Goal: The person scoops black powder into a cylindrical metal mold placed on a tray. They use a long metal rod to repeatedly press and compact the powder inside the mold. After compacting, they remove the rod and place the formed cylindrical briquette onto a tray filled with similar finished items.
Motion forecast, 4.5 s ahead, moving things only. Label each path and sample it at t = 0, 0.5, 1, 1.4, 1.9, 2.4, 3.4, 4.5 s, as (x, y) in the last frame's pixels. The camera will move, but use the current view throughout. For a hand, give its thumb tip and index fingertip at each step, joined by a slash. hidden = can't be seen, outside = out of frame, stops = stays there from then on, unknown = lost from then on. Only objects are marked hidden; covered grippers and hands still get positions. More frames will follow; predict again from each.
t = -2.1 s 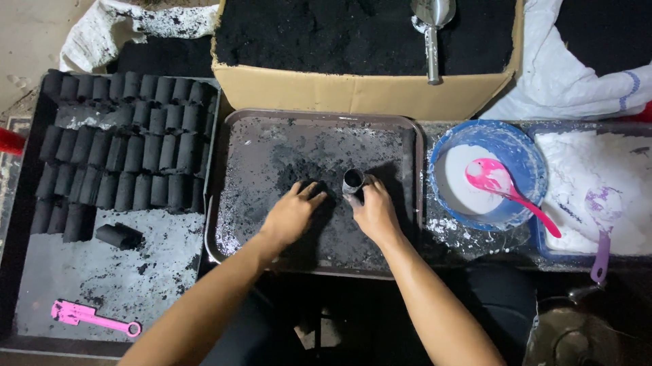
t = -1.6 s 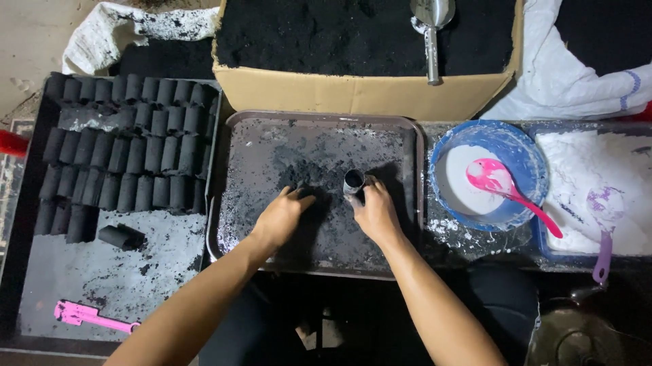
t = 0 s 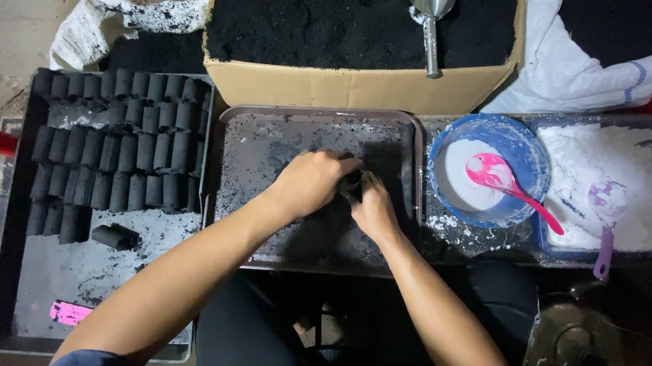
small pile of black powder: (340, 178) (300, 189) (301, 176) (306, 182) (343, 174) (341, 175) (292, 178) (296, 172)
left hand: (334, 175)/(348, 167) (324, 223)/(273, 207) (308, 211)/(315, 192) (300, 198)/(319, 186) (334, 169)/(346, 168) (335, 168)/(341, 171) (335, 198)/(340, 179) (336, 203)/(321, 170)

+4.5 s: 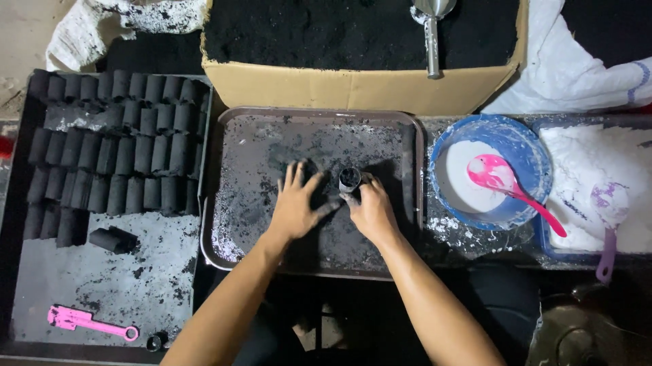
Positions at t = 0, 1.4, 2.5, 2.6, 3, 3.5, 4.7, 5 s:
cylindrical metal mold: (349, 182) (350, 187) (358, 192) (355, 188) (353, 188) (350, 183) stops
small pile of black powder: (297, 175) (340, 178) (280, 192) (280, 192) (280, 192) (280, 192) (286, 190) (291, 192)
left hand: (338, 207)/(323, 174) (335, 176)/(352, 174) (348, 216)/(362, 172) (347, 214)/(358, 168) (346, 221)/(350, 183) (335, 223)/(334, 177) (318, 240)/(318, 201) (297, 224)/(312, 209)

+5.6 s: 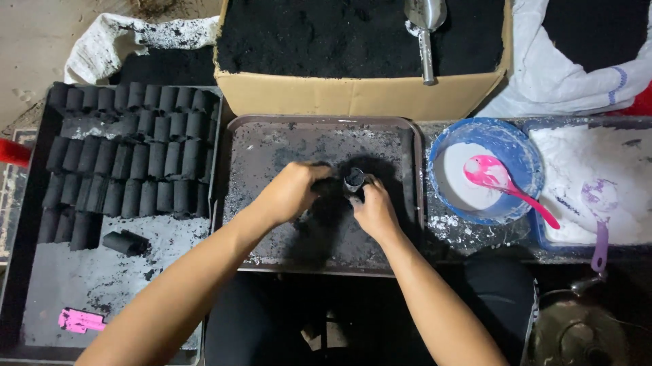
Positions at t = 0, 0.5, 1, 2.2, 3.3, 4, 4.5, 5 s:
small pile of black powder: (322, 186) (344, 178) (346, 176) (284, 195) (284, 195) (284, 195) (297, 207) (323, 199)
left hand: (320, 193)/(334, 187) (337, 171)/(354, 170) (338, 172)/(358, 165) (354, 209)/(357, 179) (359, 203)/(356, 183) (364, 205)/(358, 188) (342, 232)/(283, 202) (320, 184)/(281, 152)

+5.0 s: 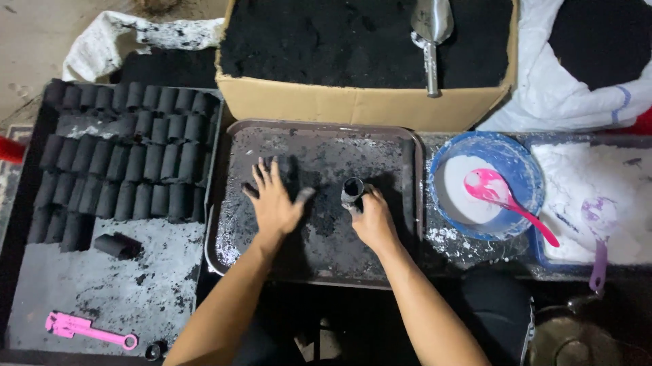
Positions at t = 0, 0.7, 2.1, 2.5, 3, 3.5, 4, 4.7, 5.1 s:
cylindrical metal mold: (352, 191) (351, 192) (355, 195) (352, 192) (360, 203) stops
small pile of black powder: (320, 207) (318, 213) (356, 187) (321, 217) (321, 217) (318, 216) (312, 218) (316, 222) (305, 204)
left hand: (318, 193)/(279, 159) (318, 233)/(329, 213) (346, 184)/(362, 179) (340, 189)/(352, 164) (336, 190)/(373, 172) (312, 215)/(337, 204) (349, 229)/(320, 183) (312, 236)/(323, 221) (297, 209)/(312, 202)
right hand: (347, 206)/(355, 192) (347, 208)/(353, 193) (350, 204)/(356, 194) (348, 205)/(358, 196) (357, 215)/(362, 198) (357, 216)/(361, 201) (359, 219)/(364, 206) (358, 217)/(364, 210) (359, 217)/(366, 211)

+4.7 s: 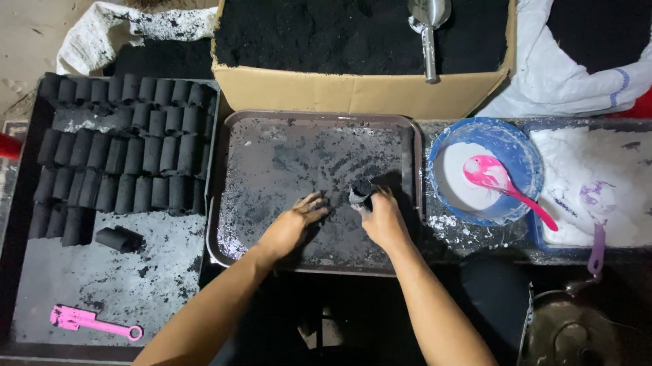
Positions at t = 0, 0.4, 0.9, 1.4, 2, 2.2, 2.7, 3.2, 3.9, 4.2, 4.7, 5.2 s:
small pile of black powder: (318, 211) (305, 193) (355, 187) (360, 187) (324, 197) (314, 201) (291, 207) stops
left hand: (314, 226)/(324, 210) (298, 199)/(312, 191) (348, 191)/(367, 182) (364, 189)/(375, 186) (356, 222)/(365, 184) (361, 220)/(366, 186) (363, 228)/(368, 196) (360, 228)/(359, 191) (366, 229)/(363, 199) (368, 210)/(351, 170) (358, 211)/(355, 179) (354, 208)/(350, 180)
right hand: (359, 205)/(365, 198) (361, 205)/(367, 199) (361, 202)/(366, 195) (361, 202)/(365, 195) (367, 206)/(364, 196) (363, 207)/(361, 197) (356, 208)/(357, 200) (364, 213)/(362, 200) (360, 212)/(354, 196) (362, 207)/(360, 197) (352, 196)/(361, 185) (355, 190)/(365, 179)

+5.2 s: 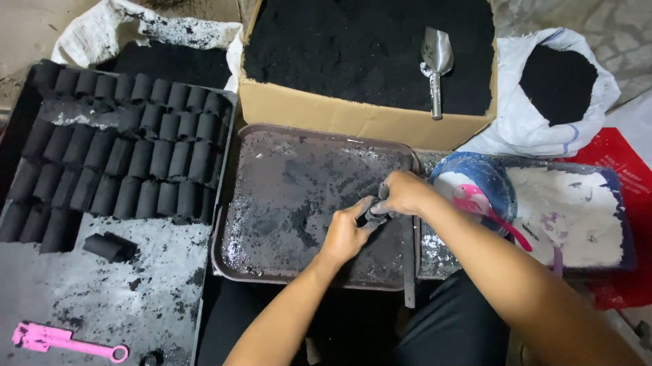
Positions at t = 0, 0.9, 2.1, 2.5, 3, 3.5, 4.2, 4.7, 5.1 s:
left hand: (375, 221)/(372, 196) (385, 213)/(380, 203) (387, 216)/(380, 215) (380, 214)/(384, 212) (382, 213)/(381, 210) (372, 227)/(378, 203) (374, 236)/(373, 210) (381, 229)/(374, 212) (389, 225)/(385, 212)
right hand: (377, 205)/(382, 196) (379, 201)/(383, 197) (379, 195)/(380, 202) (389, 212)/(394, 211) (387, 211)/(392, 210) (386, 197)/(385, 199) (390, 212)/(394, 207) (392, 206)/(392, 207) (410, 222)/(414, 215)

